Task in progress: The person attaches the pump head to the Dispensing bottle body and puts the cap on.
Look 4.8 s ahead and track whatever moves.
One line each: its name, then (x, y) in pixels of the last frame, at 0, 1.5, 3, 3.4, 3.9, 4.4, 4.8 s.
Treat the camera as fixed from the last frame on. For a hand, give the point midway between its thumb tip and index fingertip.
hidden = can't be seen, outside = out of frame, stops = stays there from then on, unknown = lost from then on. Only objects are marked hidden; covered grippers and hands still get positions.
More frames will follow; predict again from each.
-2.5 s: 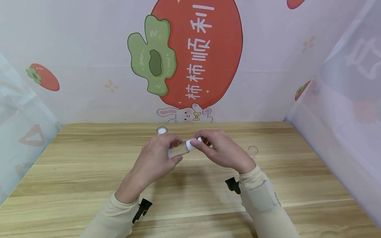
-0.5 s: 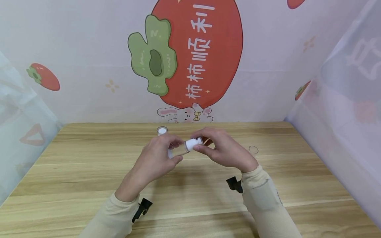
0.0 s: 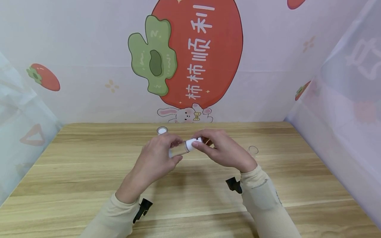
right hand: (189, 147) (191, 144) (190, 147) (189, 146) (193, 143) (211, 133) (221, 131)

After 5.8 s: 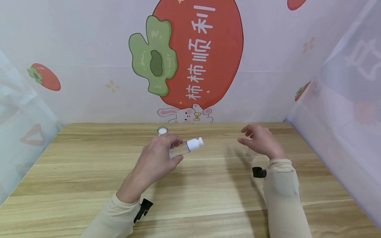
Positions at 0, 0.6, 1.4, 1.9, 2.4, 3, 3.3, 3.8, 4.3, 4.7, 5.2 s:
clear plastic cap: (252, 153) (251, 153) (250, 153) (249, 153) (249, 153) (247, 149) (245, 145) (240, 142) (232, 140) (226, 139) (222, 139)
right hand: (238, 137) (241, 147) (243, 155) (243, 157) (244, 156) (242, 149) (239, 145) (234, 142) (226, 142) (221, 141) (216, 140)

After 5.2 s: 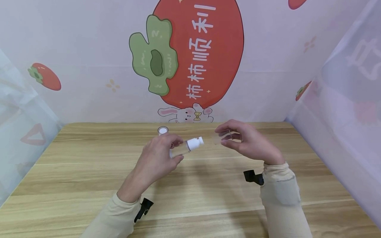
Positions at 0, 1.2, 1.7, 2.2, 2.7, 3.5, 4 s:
clear plastic cap: (222, 138) (215, 137) (211, 138) (208, 139) (204, 140) (200, 143) (200, 142)
right hand: (217, 140) (210, 138) (205, 140) (203, 141) (199, 144) (194, 146) (195, 144)

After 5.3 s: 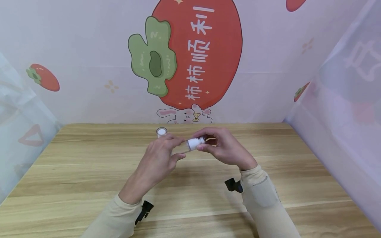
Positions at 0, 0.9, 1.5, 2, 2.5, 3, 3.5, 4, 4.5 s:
clear dispensing bottle body: (180, 149) (181, 149) (183, 152) (184, 156) (184, 160) (184, 162) (184, 164) stops
white pump head: (195, 143) (195, 141) (194, 142) (192, 146) (190, 148) (188, 150) (187, 151) (185, 152) (184, 152)
clear plastic cap: (196, 143) (196, 141) (195, 142) (193, 145) (191, 148) (189, 149) (187, 150) (185, 150) (184, 151)
left hand: (183, 150) (184, 150) (185, 154) (185, 157) (185, 159) (184, 160) stops
right hand: (191, 145) (197, 140) (201, 136) (202, 136) (201, 137) (203, 138) (204, 138) (203, 140) (202, 141)

